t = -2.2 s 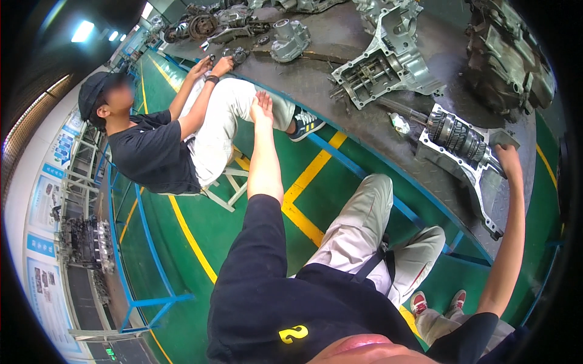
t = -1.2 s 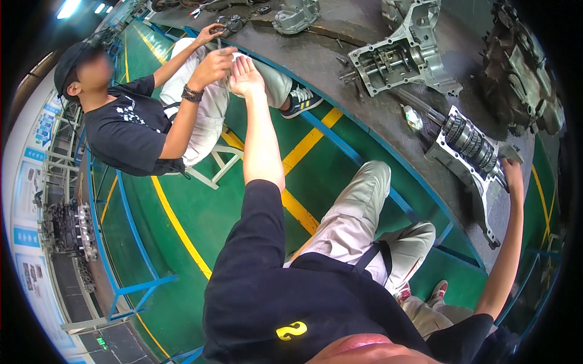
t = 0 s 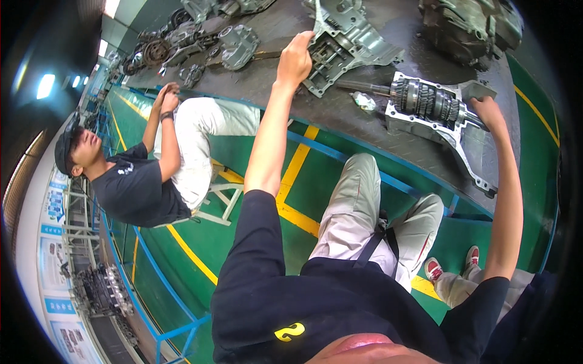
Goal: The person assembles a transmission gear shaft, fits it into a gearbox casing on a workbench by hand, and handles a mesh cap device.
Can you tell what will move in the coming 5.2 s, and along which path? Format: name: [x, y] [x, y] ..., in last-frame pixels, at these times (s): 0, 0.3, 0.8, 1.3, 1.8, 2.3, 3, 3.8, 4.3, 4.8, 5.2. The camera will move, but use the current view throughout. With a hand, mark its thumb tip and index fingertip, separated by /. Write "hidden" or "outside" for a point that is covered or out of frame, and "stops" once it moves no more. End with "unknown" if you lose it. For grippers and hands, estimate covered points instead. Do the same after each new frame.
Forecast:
left hand: [303, 49]/[312, 33] [309, 49]/[313, 31] [309, 48]/[312, 30] [312, 49]/[321, 28] [316, 44]/[328, 26] [313, 46]/[307, 16] [311, 49]/[306, 25] [309, 52]/[305, 35] [296, 51]/[295, 47] stops
right hand: [473, 98]/[481, 105] [473, 102]/[477, 118] [471, 109]/[469, 120] [475, 113]/[471, 122] [475, 113]/[470, 122] [473, 110]/[469, 120] [470, 108]/[471, 119] [470, 109]/[471, 118] [471, 108]/[471, 116] [469, 105]/[470, 118] [468, 103]/[471, 116]

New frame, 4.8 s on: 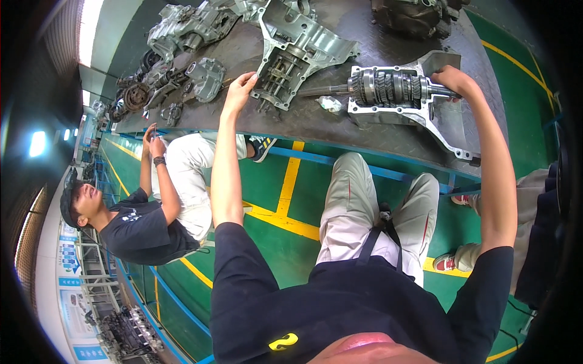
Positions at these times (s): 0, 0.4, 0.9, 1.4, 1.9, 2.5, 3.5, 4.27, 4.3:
right hand: [433, 77]/[439, 89] [432, 75]/[439, 87] [432, 76]/[437, 86] [422, 81]/[425, 89] [429, 77]/[433, 81] [432, 77]/[436, 75] stops

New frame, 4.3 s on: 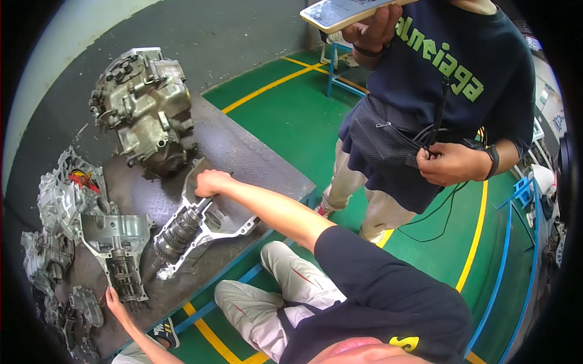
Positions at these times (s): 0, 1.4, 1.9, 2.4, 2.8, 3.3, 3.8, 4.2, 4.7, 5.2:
left hand: [110, 288]/[110, 284] [114, 284]/[113, 282] [113, 285]/[113, 282] [115, 284]/[113, 281] [116, 283]/[113, 281] [110, 284]/[111, 283] [118, 269]/[115, 271] [111, 284]/[111, 282] [107, 287]/[108, 285] [108, 280]/[109, 278]
right hand: [199, 192]/[204, 186] [204, 184]/[212, 177] [204, 185]/[213, 177] [203, 184]/[212, 176] [204, 184]/[212, 176] [204, 185]/[210, 179] [220, 184]/[225, 180] [204, 190]/[208, 184] [199, 193]/[204, 189] [190, 175]/[190, 173]

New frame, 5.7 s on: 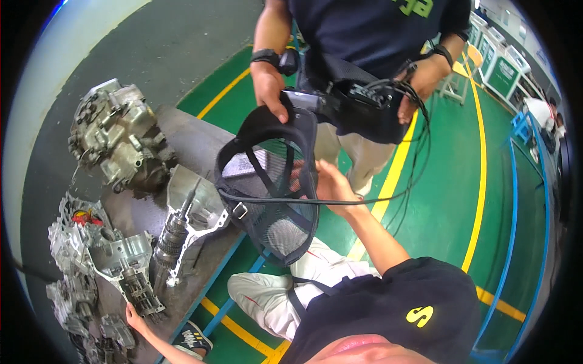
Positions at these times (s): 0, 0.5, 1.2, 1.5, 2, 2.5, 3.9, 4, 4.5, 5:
black mesh cap with camera and cable: [268, 182] [285, 191] [294, 244] [297, 257] [300, 263] [307, 247] [309, 245] stops
right hand: [318, 161]/[294, 166] [306, 192]/[284, 170] [340, 235]/[323, 211] [333, 245]/[319, 235] [329, 248]/[318, 239] [322, 255]/[310, 244] [318, 251]/[309, 247] [317, 251]/[309, 247] [317, 247]/[311, 243] [317, 247]/[311, 242]

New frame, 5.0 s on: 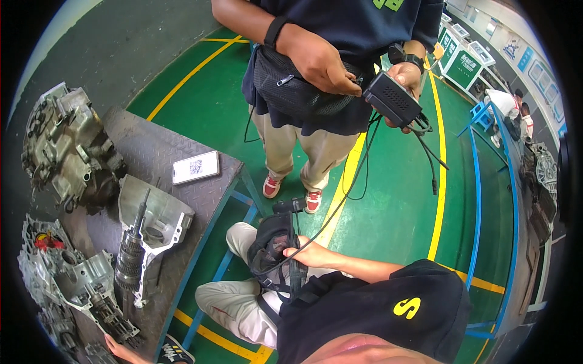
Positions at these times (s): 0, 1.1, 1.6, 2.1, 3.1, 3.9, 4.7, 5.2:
right hand: [282, 251]/[275, 245] [281, 252]/[275, 247] [283, 250]/[277, 246] [283, 253]/[276, 248] [285, 254]/[278, 249] [288, 252]/[281, 246] [295, 240]/[290, 237] [295, 239]/[289, 238]

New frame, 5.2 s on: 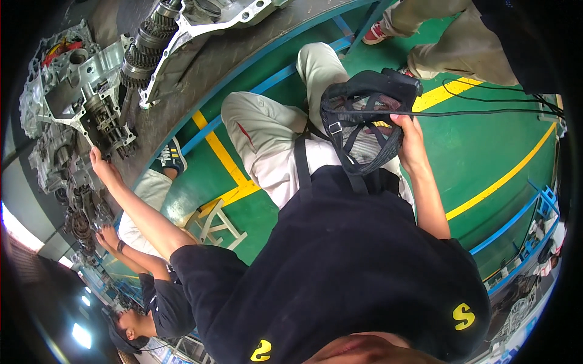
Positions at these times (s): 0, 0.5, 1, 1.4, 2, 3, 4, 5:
black mesh cap with camera and cable: [366, 116] [366, 117] [364, 113] [372, 117] [376, 109] [429, 139] [375, 123] [332, 123]
left hand: [94, 147]/[95, 143] [94, 148]/[95, 144] [94, 149]/[95, 146] [91, 150]/[92, 148] [318, 100]/[324, 71] [415, 91]/[425, 76] [352, 84]/[356, 68] [327, 102]/[329, 86]
right hand: [393, 113]/[385, 105] [389, 112]/[380, 104] [392, 106]/[379, 104] [395, 109]/[383, 111] [409, 109]/[394, 102] [351, 203]/[343, 201] [413, 213]/[402, 200] [418, 190]/[393, 165]

